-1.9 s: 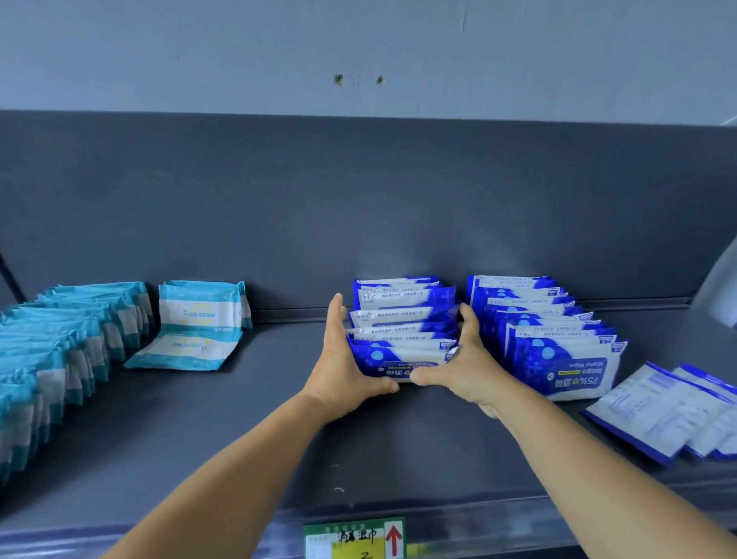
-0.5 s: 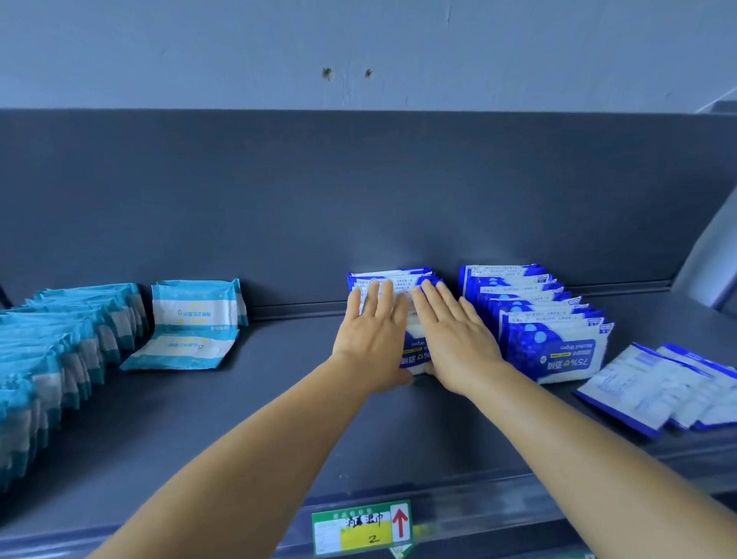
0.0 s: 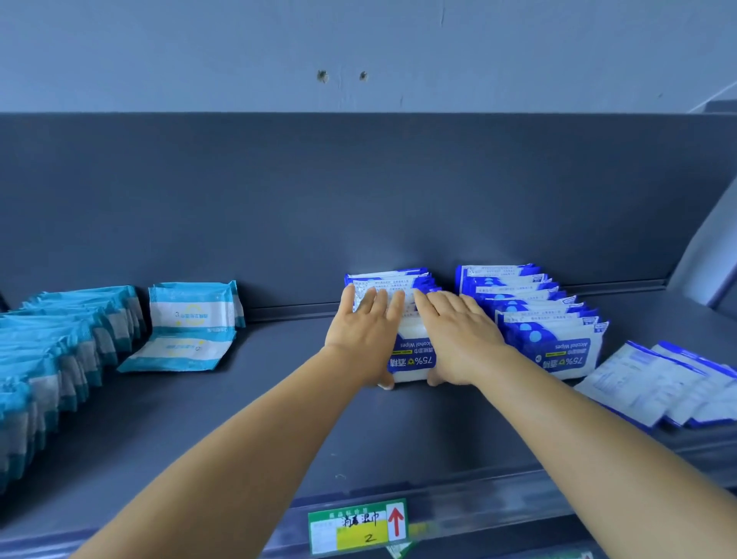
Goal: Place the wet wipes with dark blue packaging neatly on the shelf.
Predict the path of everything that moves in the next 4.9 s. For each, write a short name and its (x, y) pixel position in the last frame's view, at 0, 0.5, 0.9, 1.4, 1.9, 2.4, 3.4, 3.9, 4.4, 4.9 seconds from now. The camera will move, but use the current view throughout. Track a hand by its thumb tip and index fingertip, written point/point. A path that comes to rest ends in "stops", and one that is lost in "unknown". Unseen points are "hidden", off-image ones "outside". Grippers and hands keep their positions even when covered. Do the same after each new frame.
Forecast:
stack of dark blue wet wipe packs: (409, 340) (414, 339) (413, 341) (415, 344) (412, 341) (404, 341) (411, 351) (388, 364) stops
small bunch of dark blue wet wipe packs: (656, 385) (656, 385) (656, 385) (656, 385) (656, 385) (656, 385) (656, 385) (656, 385) (656, 385) (683, 381)
left hand: (393, 375)/(396, 280) (410, 356)/(403, 286) (411, 364)/(400, 287) (411, 372)/(405, 296) (395, 359)/(401, 306) (401, 377)/(356, 294) (408, 385)/(396, 320) (483, 378)/(464, 305) (635, 417)/(614, 381) (687, 416)/(635, 375)
right hand: (423, 372)/(414, 279) (423, 360)/(413, 279) (429, 351)/(417, 285) (433, 356)/(424, 289) (437, 338)/(419, 292) (443, 358)/(449, 292) (442, 371)/(438, 310) (474, 356)/(485, 290) (700, 369)/(707, 337) (728, 382)/(731, 372)

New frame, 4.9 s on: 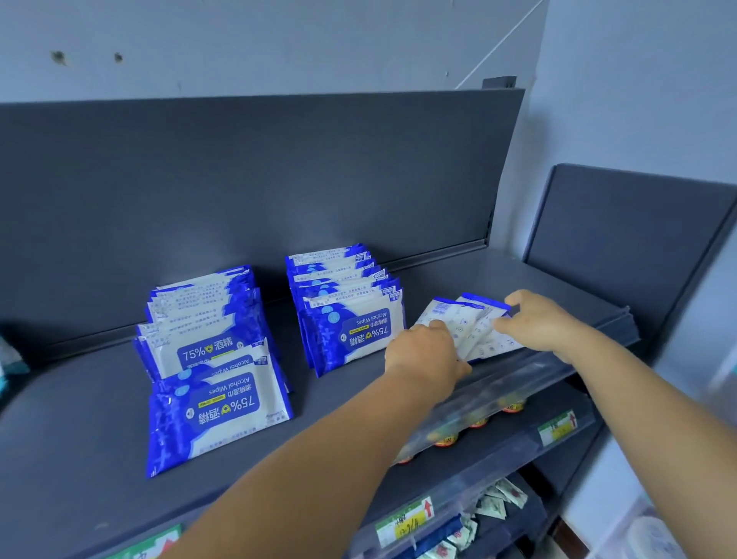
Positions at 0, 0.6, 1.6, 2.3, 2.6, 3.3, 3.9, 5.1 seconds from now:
stack of dark blue wet wipe packs: (214, 380) (214, 380) (214, 380) (214, 380) (219, 370) (227, 389) (230, 366) (232, 354)
small bunch of dark blue wet wipe packs: (472, 327) (474, 334) (416, 344) (366, 357) (351, 368) (331, 372) (367, 343) (336, 370)
left hand: (464, 359)/(431, 332) (424, 333)/(424, 336) (402, 368)/(381, 326) (347, 368)/(309, 337) (273, 399)/(248, 346) (239, 431)/(201, 385) (246, 391)/(228, 322) (215, 359)/(216, 322)
right hand: (499, 321)/(506, 311) (512, 335)/(489, 311) (427, 321)/(425, 303) (373, 370)/(381, 333) (364, 379)/(364, 339) (343, 384)/(344, 350) (376, 345)/(391, 301) (348, 359)/(345, 361)

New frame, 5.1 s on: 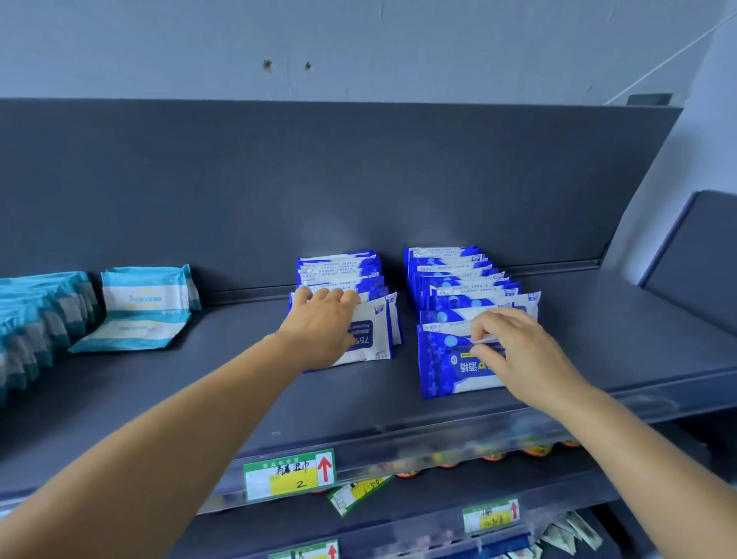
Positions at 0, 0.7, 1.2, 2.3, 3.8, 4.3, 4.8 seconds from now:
stack of dark blue wet wipe packs: (351, 326) (347, 346) (364, 341) (351, 356) (343, 359) stops
small bunch of dark blue wet wipe packs: (466, 355) (478, 348) (475, 349) (479, 337) (492, 374) (489, 376) (517, 354)
left hand: (355, 325)/(356, 295) (366, 358)/(350, 317) (363, 370)/(394, 322) (381, 382)/(380, 329) (319, 374)/(296, 339) (439, 351)/(419, 320) (440, 332)/(436, 332)
right hand: (475, 348)/(478, 348) (376, 349)/(380, 334) (465, 355)/(458, 306) (478, 359)/(517, 283) (361, 379)/(380, 326) (503, 381)/(540, 369) (535, 362)/(539, 352)

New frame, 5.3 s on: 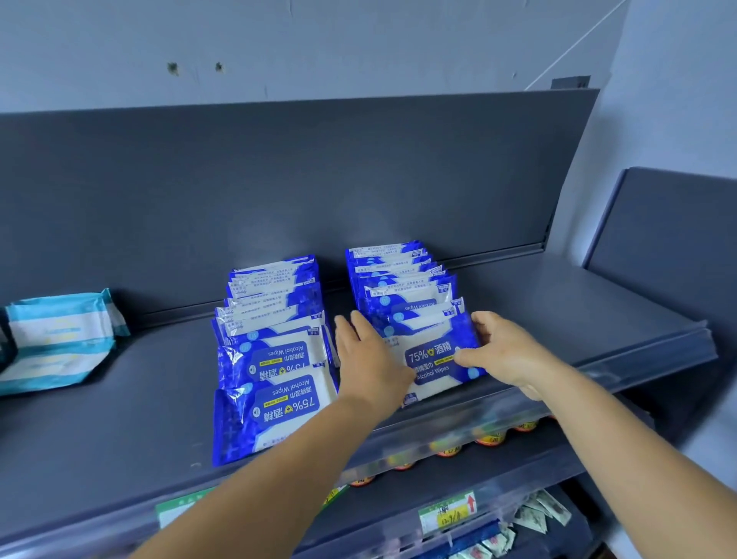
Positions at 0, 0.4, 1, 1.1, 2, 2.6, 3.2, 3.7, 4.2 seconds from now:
small bunch of dark blue wet wipe packs: (432, 358) (434, 359) (456, 356) stops
left hand: (412, 368)/(360, 318) (413, 359)/(373, 314) (452, 370)/(428, 306) (475, 398)/(455, 324) unknown
right hand: (452, 358)/(461, 330) (445, 364)/(446, 329) (456, 368)/(477, 321) (468, 396)/(492, 335) unknown

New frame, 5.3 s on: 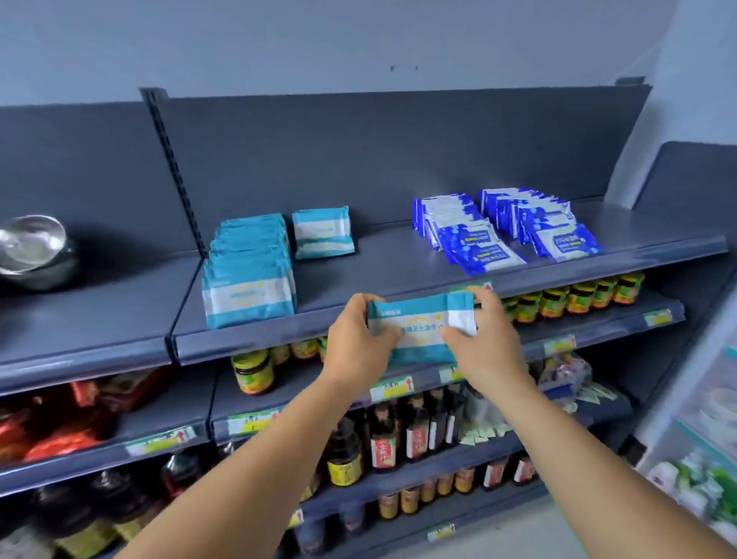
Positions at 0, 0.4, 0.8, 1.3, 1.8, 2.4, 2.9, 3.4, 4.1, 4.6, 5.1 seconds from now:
teal and white wet wipe pack: (421, 328) (358, 257) (339, 226) (338, 244) (333, 234) (331, 232) (330, 243) (331, 235) (336, 234) (326, 228) (328, 231)
left hand: (396, 324)/(385, 307) (329, 252)/(324, 232) (309, 218)/(313, 207) (318, 244)/(316, 241) (309, 238)/(303, 215) (319, 240)/(310, 210) (315, 254)/(312, 235) (309, 234)/(311, 214) (317, 234)/(317, 212) (299, 228)/(298, 210) (303, 225)/(303, 212)
right hand: (442, 328)/(465, 289) (374, 244)/(382, 239) (358, 221)/(356, 221) (340, 241)/(348, 238) (337, 231)/(340, 224) (332, 246)/(349, 232) (338, 247)/(341, 236) (335, 242)/(344, 232) (338, 233)/(341, 224) (340, 218)/(346, 221) (343, 219)/(347, 225)

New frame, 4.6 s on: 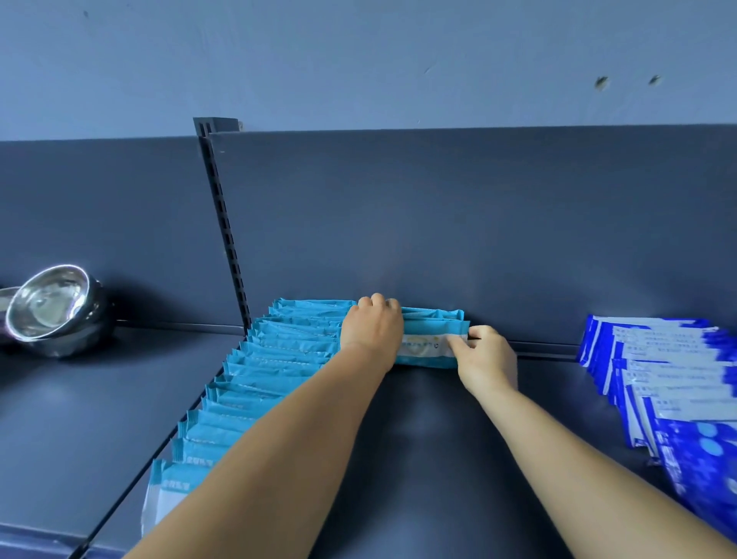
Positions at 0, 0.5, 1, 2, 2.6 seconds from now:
teal and white wet wipe pack: (424, 343) (426, 349) (419, 366) (425, 346) (429, 353)
left hand: (380, 338)/(386, 306) (386, 334)/(393, 308) (396, 362)/(391, 307) (383, 327)/(390, 295) (388, 332)/(395, 295)
right hand: (452, 330)/(461, 334) (455, 335)/(461, 342) (428, 359)/(462, 327) (445, 354)/(460, 345) (450, 360)/(469, 333)

